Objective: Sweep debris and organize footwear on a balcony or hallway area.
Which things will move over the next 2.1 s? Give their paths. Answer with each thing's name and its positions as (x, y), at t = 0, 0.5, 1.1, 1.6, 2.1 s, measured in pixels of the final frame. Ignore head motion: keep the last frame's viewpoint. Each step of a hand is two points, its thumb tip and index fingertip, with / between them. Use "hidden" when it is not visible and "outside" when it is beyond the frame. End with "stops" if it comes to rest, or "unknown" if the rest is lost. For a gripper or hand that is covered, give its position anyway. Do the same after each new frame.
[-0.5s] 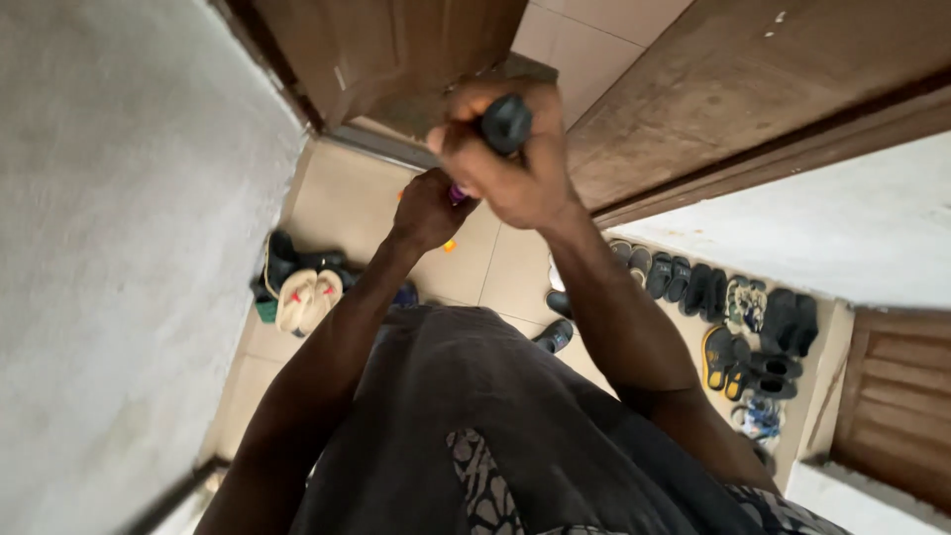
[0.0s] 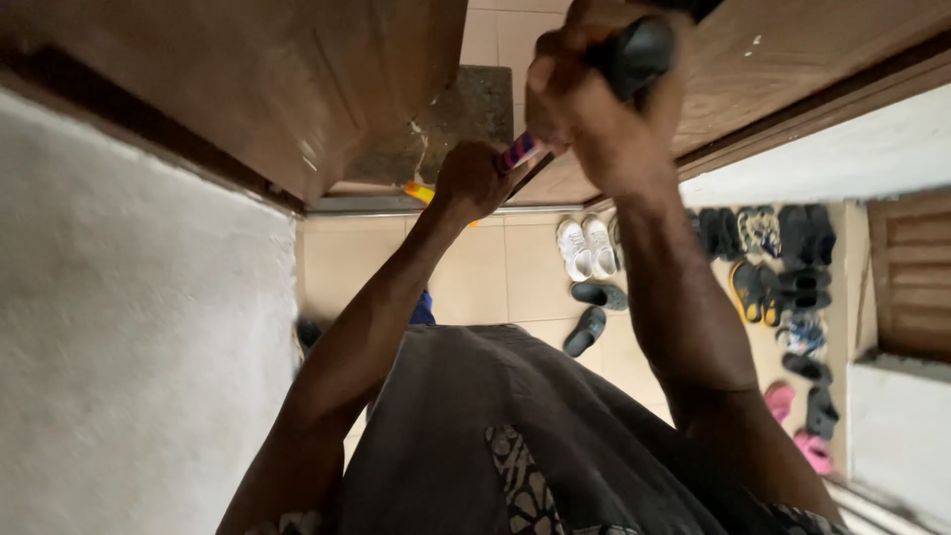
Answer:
broom with orange head and striped handle: (516, 155) (490, 61) (508, 34) (520, 21) outside
left hand: (528, 165)/(499, 177) (506, 96)/(489, 103) (528, 79)/(509, 94) (524, 65)/(514, 74) outside
right hand: (558, 62)/(577, 87) outside outside outside outside

